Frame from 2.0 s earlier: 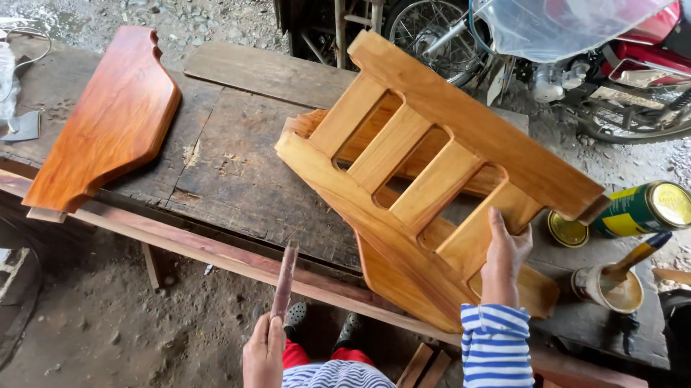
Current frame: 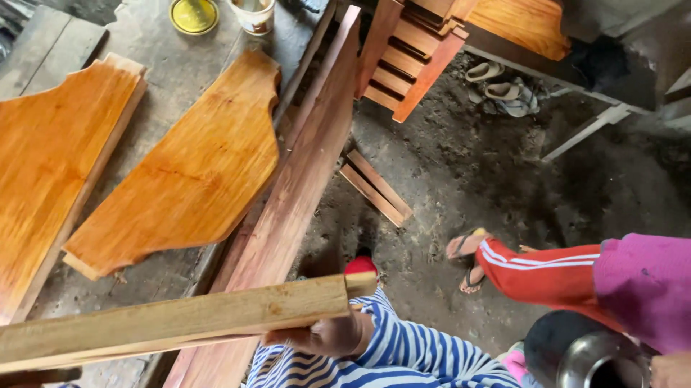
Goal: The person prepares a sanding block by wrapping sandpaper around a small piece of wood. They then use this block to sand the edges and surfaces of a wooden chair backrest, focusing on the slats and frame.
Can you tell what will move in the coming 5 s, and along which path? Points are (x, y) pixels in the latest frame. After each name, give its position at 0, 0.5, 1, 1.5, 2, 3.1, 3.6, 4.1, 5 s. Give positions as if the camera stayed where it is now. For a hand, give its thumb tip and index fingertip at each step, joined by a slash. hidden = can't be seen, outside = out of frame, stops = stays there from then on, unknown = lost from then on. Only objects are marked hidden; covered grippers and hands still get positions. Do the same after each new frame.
slatted wooden chair backrest: (178, 329) (288, 242) (403, 177) (465, 173) (557, 153) (427, 139) (387, 189) (379, 254) (404, 269)
sandpaper-wrapped wooden stick: hidden hidden (239, 309) (312, 239) (374, 158) (357, 181) (362, 227) (359, 296) (387, 299)
right hand: (275, 343)/(281, 311) (393, 239)/(413, 213) (485, 153)/(502, 127) (531, 143)/(558, 132) (642, 138)/(683, 152) (425, 143)/(433, 121) (384, 206)/(382, 199) (378, 256)/(375, 253) (404, 275)/(396, 267)

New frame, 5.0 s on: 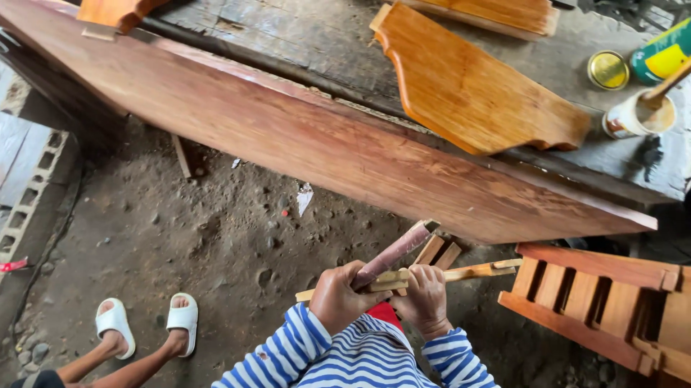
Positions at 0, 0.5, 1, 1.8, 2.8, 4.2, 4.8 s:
slatted wooden chair backrest: (410, 278) (399, 284) (403, 286) (321, 212) outside outside outside
sandpaper-wrapped wooden stick: (389, 257) (428, 323) (407, 315) (24, 103) outside outside outside
left hand: (387, 294)/(371, 289) (401, 330)/(395, 320) (370, 324)/(366, 305) (189, 229)/(117, 232) outside outside outside
right hand: (393, 285)/(402, 274) (397, 297)/(410, 302) (548, 308)/(595, 277) (501, 88)/(493, 97) outside outside outside

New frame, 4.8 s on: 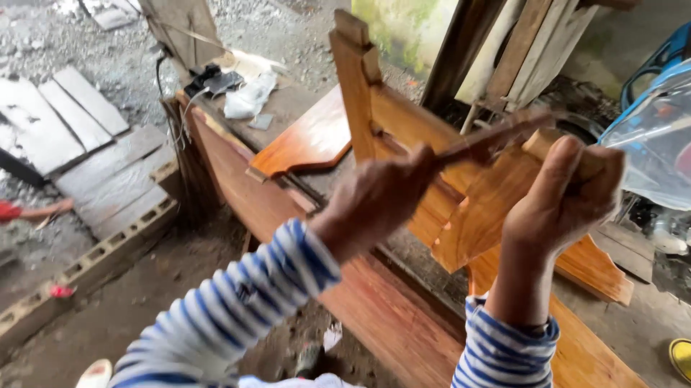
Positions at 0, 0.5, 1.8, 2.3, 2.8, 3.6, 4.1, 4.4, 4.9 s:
slatted wooden chair backrest: (437, 172) (462, 148) (456, 150) (459, 160) (458, 158) (447, 152) (448, 148) (454, 154) (477, 155)
sandpaper-wrapped wooden stick: (480, 143) (525, 119) (425, 46) (432, 52) (415, 55) (506, 136) (521, 125) (438, 60) (535, 94)
left hand: (418, 167)/(426, 141) (483, 159)/(469, 156) (398, 105)/(408, 76) (406, 107)/(399, 85) (400, 101)/(402, 101) (479, 185)/(462, 186) (476, 170)/(467, 174) (427, 99)/(415, 102) (457, 123)/(464, 101)
right hand: (590, 137)/(573, 169) (637, 103)/(618, 134) (637, 117)/(620, 142) (633, 120)/(608, 150) (626, 125)/(608, 148) (624, 126)/(605, 147) (623, 131)/(618, 129) (643, 123)/(629, 134) (648, 108)/(625, 130)

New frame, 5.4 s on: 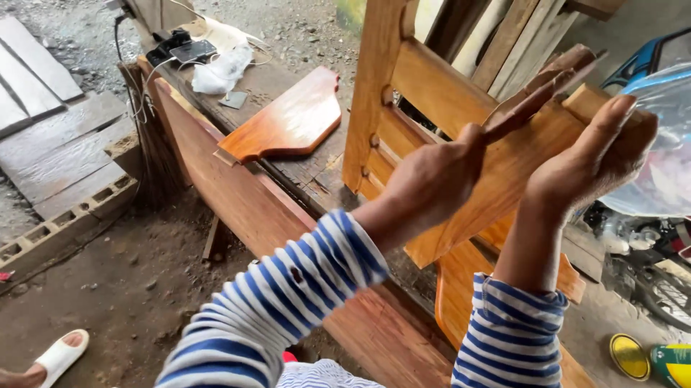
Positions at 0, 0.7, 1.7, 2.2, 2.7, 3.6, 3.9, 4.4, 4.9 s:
slatted wooden chair backrest: (453, 135) (457, 116) (459, 137) (453, 119) (474, 134) (469, 112) (463, 129) (451, 131) (454, 116)
sandpaper-wrapped wooden stick: (524, 108) (531, 102) (508, 91) (521, 108) (462, 32) (535, 100) (451, 34) (429, 29) (528, 102)
left hand: (478, 155)/(464, 148) (471, 136)/(460, 139) (427, 115)/(427, 105) (468, 143)/(472, 137) (434, 79)/(429, 84) (487, 142)/(476, 144) (425, 93)/(416, 96) (399, 85)/(396, 77) (473, 139)/(461, 148)
right hand: (628, 107)/(604, 126) (651, 109)/(623, 126) (633, 106)/(621, 135) (632, 101)/(623, 126) (645, 87)/(631, 117) (645, 94)/(634, 121) (640, 97)/(628, 127) (633, 108)/(622, 137) (636, 110)/(624, 139)

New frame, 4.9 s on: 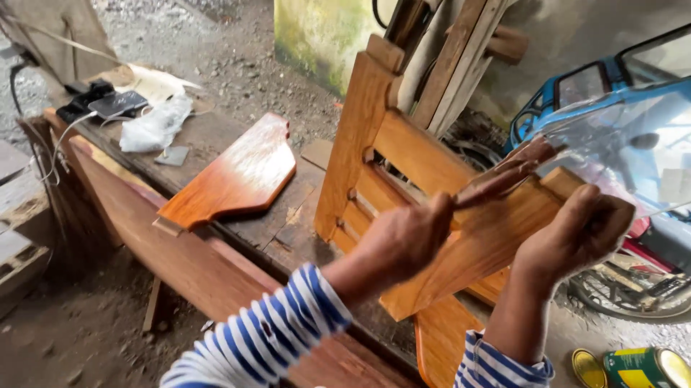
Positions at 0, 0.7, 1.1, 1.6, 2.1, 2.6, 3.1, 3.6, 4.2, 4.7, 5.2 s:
slatted wooden chair backrest: (426, 189) (392, 232) (355, 250) (335, 238) (330, 268) (332, 258) (323, 269) (306, 268) (302, 259) (309, 253) (294, 247)
sandpaper-wrapped wooden stick: (497, 180) (347, 152) (318, 173) (350, 217) (282, 287) (315, 244) (326, 198) (296, 176) (283, 155) (303, 156) (372, 264)
left hand: (451, 216)/(438, 222) (327, 200)/(321, 206) (301, 225)/(301, 225) (311, 263)/(323, 284) (256, 298)/(323, 305) (293, 299)/(293, 292) (298, 252)/(293, 251) (277, 232)/(281, 224) (277, 214)/(270, 209) (287, 214)/(276, 205) (314, 280)/(303, 269)
right hand: (594, 192)/(584, 214) (517, 293)/(517, 267) (455, 339)/(481, 325) (418, 347)/(464, 336) (408, 325)/(455, 315) (421, 322)/(465, 316) (411, 334)/(454, 329) (397, 341)/(444, 335) (390, 329)/(429, 333) (401, 320)/(439, 327) (385, 333)/(430, 335)

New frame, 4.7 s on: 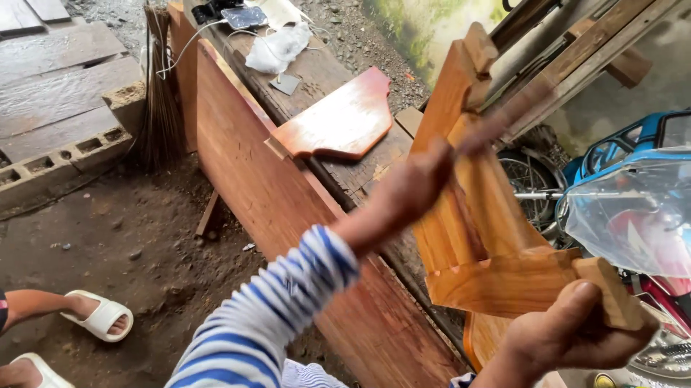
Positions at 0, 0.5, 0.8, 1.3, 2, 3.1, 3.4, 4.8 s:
slatted wooden chair backrest: (480, 210) (475, 201) (466, 214) (455, 227) (450, 215) (473, 220) (509, 205) (541, 203)
sandpaper-wrapped wooden stick: (497, 122) (538, 235) (482, 138) (458, 124) (487, 210) (496, 155) (554, 158) (579, 106)
left hand: (457, 170)/(442, 159) (470, 234)/(454, 222) (431, 193)/(443, 171) (430, 144)/(443, 110) (427, 231)/(427, 222) (438, 205)/(441, 192) (490, 188)/(489, 179) (543, 161)/(530, 149)
right hand: (588, 287)/(609, 304) (582, 293)/(611, 306) (561, 297)/(578, 311) (528, 312)/(543, 328) (528, 298)/(555, 316) (582, 310)/(615, 315) (660, 288)/(674, 291) outside/(679, 276)

